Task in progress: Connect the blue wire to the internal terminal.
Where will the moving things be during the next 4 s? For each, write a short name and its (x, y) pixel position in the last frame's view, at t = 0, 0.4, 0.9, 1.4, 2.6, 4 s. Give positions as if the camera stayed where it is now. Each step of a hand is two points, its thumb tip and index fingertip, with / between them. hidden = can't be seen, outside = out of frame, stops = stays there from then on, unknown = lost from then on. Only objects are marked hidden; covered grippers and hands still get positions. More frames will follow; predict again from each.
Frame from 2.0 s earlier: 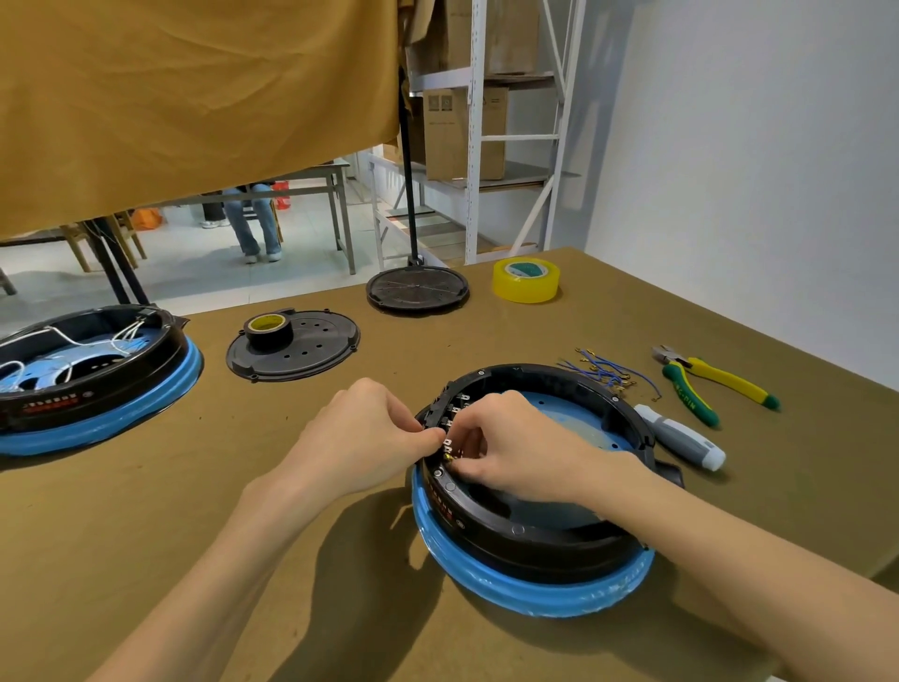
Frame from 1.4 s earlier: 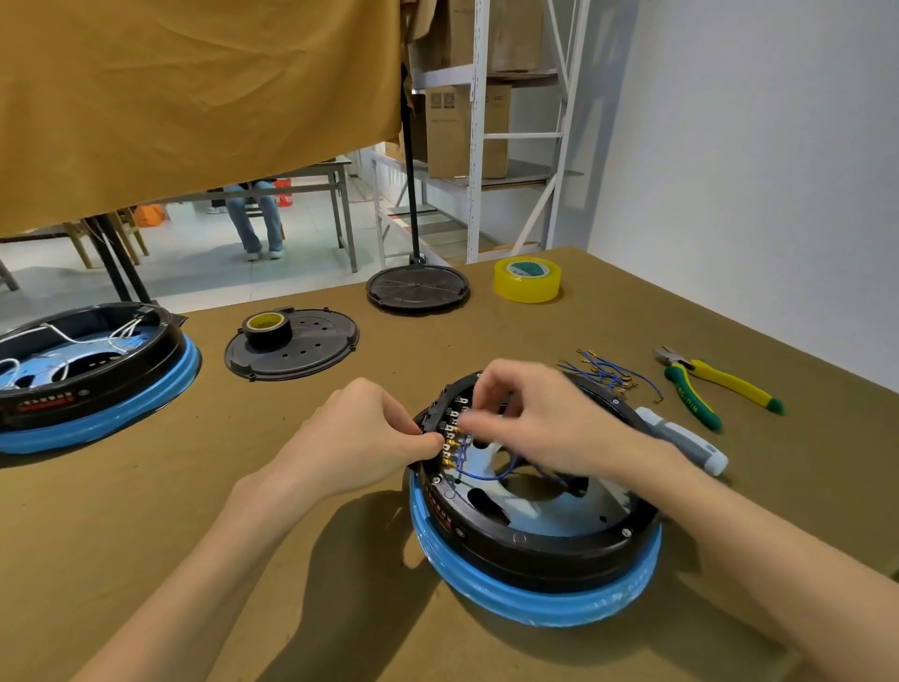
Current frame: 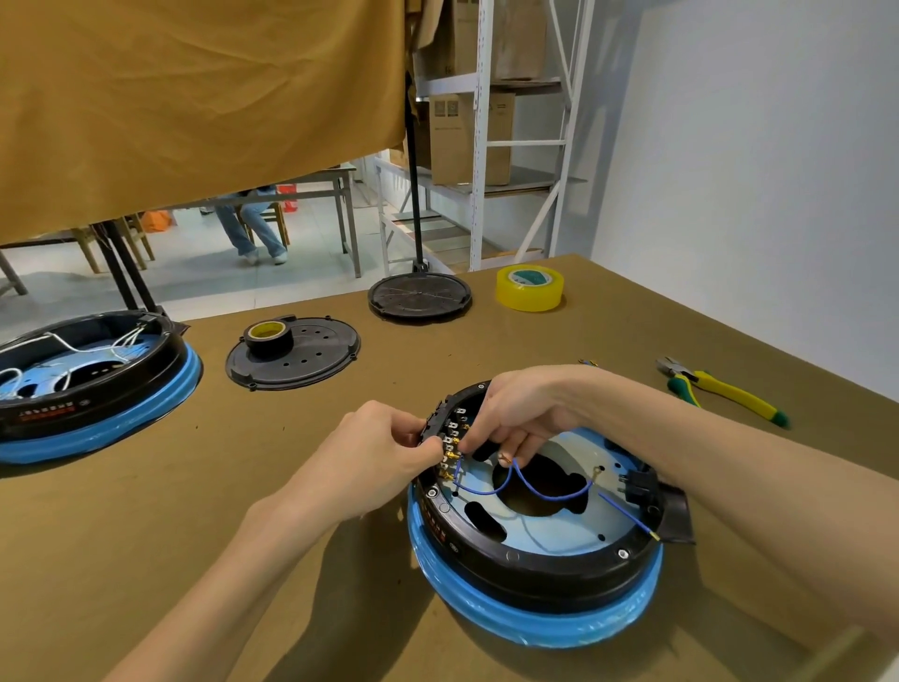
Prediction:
left hand: (447, 436)/(446, 453) (444, 437)/(437, 457) (443, 436)/(445, 444) (440, 429)/(439, 435) (450, 429)/(468, 410) (448, 437)/(470, 447)
right hand: (465, 448)/(469, 452) (467, 447)/(470, 450) (465, 446)/(473, 448) (465, 445)/(466, 442) (471, 435)/(479, 440) (452, 468)/(452, 467)

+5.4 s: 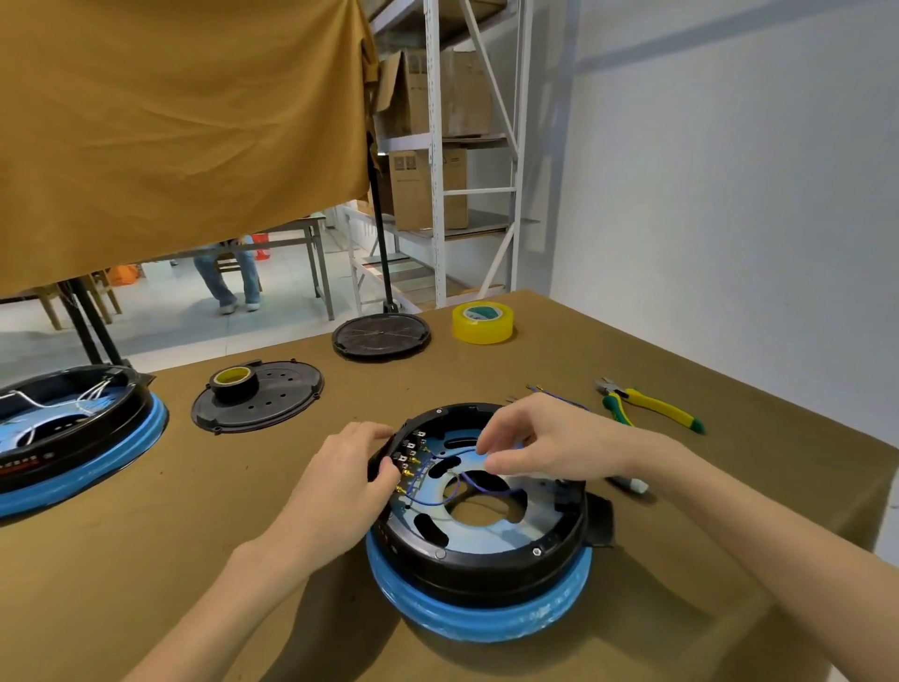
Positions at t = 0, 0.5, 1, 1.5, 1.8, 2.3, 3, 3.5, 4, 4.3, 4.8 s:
long blue wire with brass connectors: (475, 485) (544, 510) (522, 487) hidden hidden hidden hidden hidden hidden (494, 492) (494, 492)
left hand: (392, 452)/(397, 424) (545, 509)/(569, 496) (518, 488)/(548, 482) (531, 474)/(547, 478) (540, 475)/(543, 483) (545, 479)/(550, 487) (552, 478)/(542, 493) (539, 482)/(543, 494) (542, 480)/(546, 492) (526, 455)/(526, 461) (450, 434)/(464, 428)
right hand: (482, 456)/(477, 454) (534, 429)/(528, 442) (523, 424)/(515, 430) (523, 425)/(516, 430) (522, 424)/(516, 428) (522, 424)/(517, 430) (546, 401)/(556, 440) (549, 416)/(569, 443) (546, 418)/(564, 446) (571, 379)/(551, 401) (524, 397)/(524, 403)

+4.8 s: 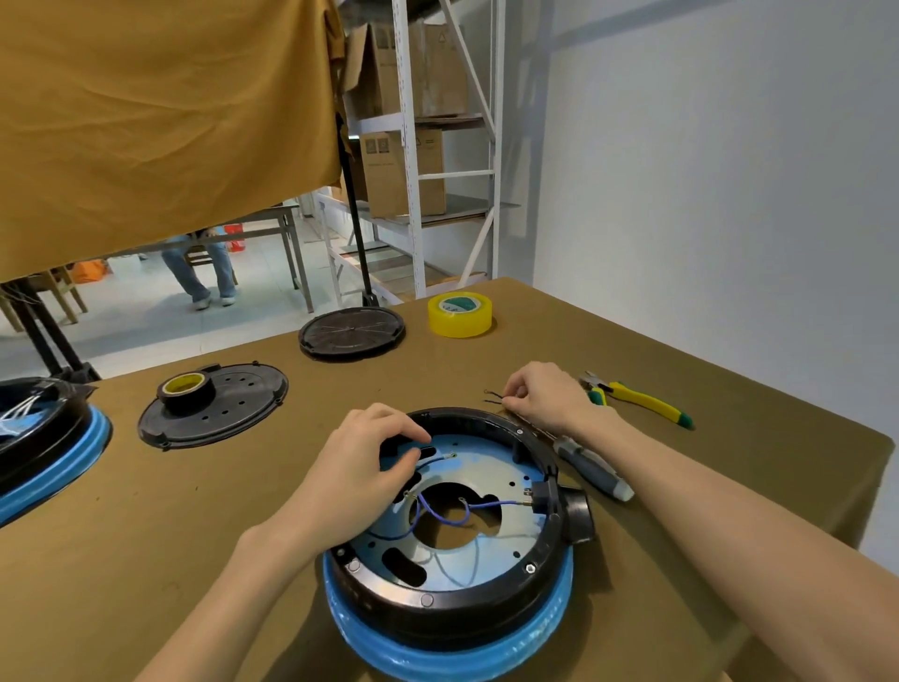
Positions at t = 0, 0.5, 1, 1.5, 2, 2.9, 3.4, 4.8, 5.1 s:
short blue wire with brass connectors: (506, 397) (527, 337) (506, 344) (450, 393) (432, 406) (419, 420) (410, 412) (410, 468) (402, 469)
left hand: (419, 446)/(434, 439) (417, 445)/(432, 444) (401, 432)/(428, 427) (379, 449)/(393, 420) (403, 405)/(413, 413) (385, 408)/(384, 384) (404, 417)/(392, 382) (364, 435)/(375, 432) (363, 435)/(375, 434)
right hand: (503, 396)/(503, 402) (522, 325)/(521, 330) (502, 331)/(492, 338) (447, 381)/(437, 385) (436, 393)/(426, 394) (419, 417)/(408, 408) (416, 414)/(408, 406) (395, 459)/(404, 475) (388, 458)/(389, 473)

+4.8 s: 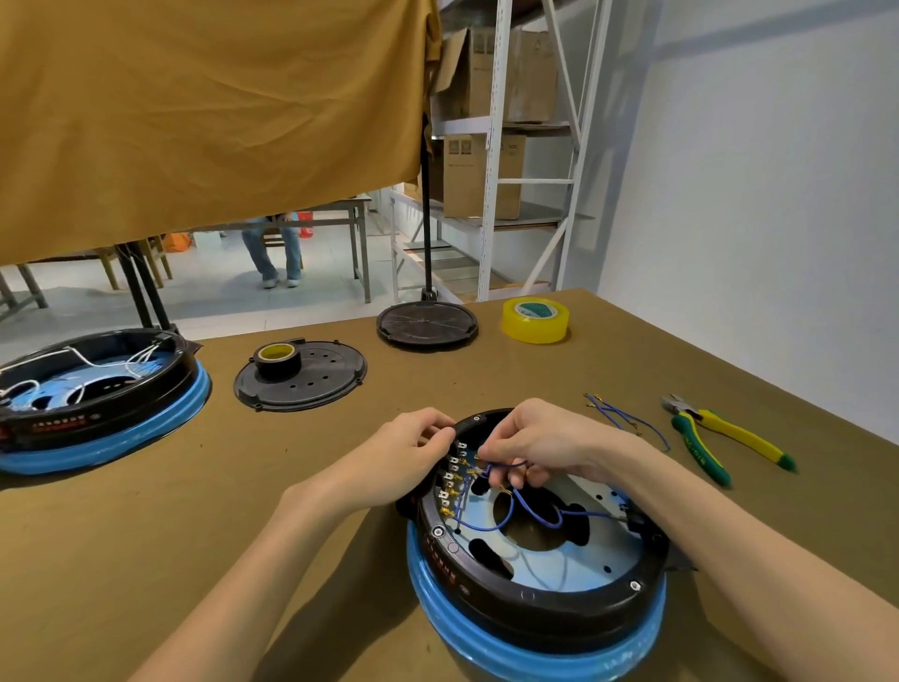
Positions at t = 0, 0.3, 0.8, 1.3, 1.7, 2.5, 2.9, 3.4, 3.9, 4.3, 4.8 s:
short blue wire with brass connectors: (494, 464) (487, 463) (482, 461) (488, 464) (509, 416) (524, 451) (503, 403) (485, 401) (485, 405) stops
yellow and green cutting pliers: (715, 437) (715, 437) (715, 437) (715, 437) (715, 437) (703, 428) (652, 353) (588, 423) (588, 426) stops
left hand: (454, 424)/(461, 423) (453, 424)/(461, 426) (453, 423)/(473, 450) (454, 426)/(467, 454) (496, 392)/(497, 395) (534, 446)/(534, 445) (509, 409)/(516, 401) (498, 408)/(509, 400) (500, 413)/(512, 401) stops
right hand: (481, 452)/(486, 470) (474, 451)/(473, 465) (466, 447)/(465, 461) (479, 450)/(478, 465) (512, 389)/(506, 397) (675, 423)/(722, 418) (627, 362)/(621, 359) (560, 452)/(565, 384) (561, 452)/(561, 388) (557, 458)/(562, 396) (557, 462)/(561, 400)

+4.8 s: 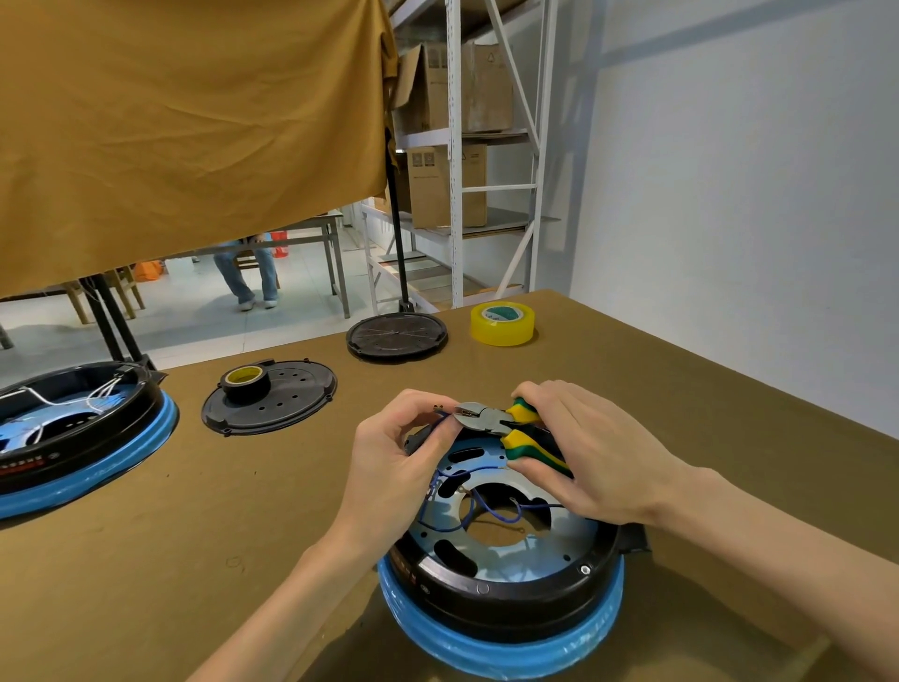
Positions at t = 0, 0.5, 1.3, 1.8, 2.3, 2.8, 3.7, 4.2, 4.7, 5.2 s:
short blue wire with brass connectors: (435, 415) (436, 415) (422, 421) (417, 424) (419, 426) (443, 424) (442, 402) (460, 455) (457, 474) (451, 475)
yellow and green cutting pliers: (521, 427) (523, 427) (517, 435) (514, 438) (514, 440) (592, 377) (669, 428) stops
left hand: (453, 421)/(462, 407) (452, 422)/(462, 410) (438, 425)/(454, 411) (433, 427)/(449, 417) (435, 431)/(450, 419) (459, 431)/(468, 427) (444, 389)/(444, 391) (406, 415)/(421, 422) (413, 428)/(426, 430) (415, 428)/(433, 436)
right hand: (508, 459)/(512, 399) (507, 459)/(512, 399) (507, 461)/(513, 402) (506, 464)/(509, 403) (506, 467)/(509, 407) (574, 400)/(595, 363) (449, 409)/(441, 396) (472, 443)/(457, 471) (442, 460)/(455, 480) (437, 456)/(453, 479)

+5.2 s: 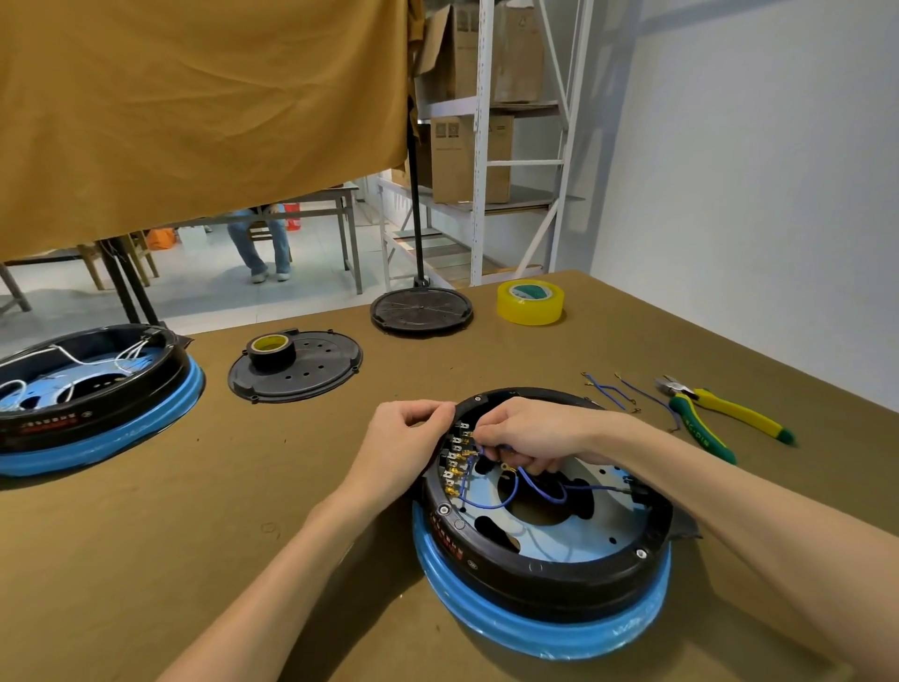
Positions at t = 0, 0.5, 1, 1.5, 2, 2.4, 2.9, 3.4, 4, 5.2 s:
left hand: (453, 402)/(474, 411) (451, 401)/(453, 451) (454, 400)/(439, 450) (456, 399)/(437, 449) (455, 400)/(446, 443) (455, 402)/(448, 441) (454, 400)/(444, 447) (454, 400)/(443, 447) (452, 399)/(432, 454) (454, 401)/(443, 447)
right hand: (475, 431)/(493, 456) (476, 428)/(494, 448) (472, 434)/(496, 454) (469, 436)/(486, 449) (471, 434)/(475, 442) (471, 432)/(465, 436) stops

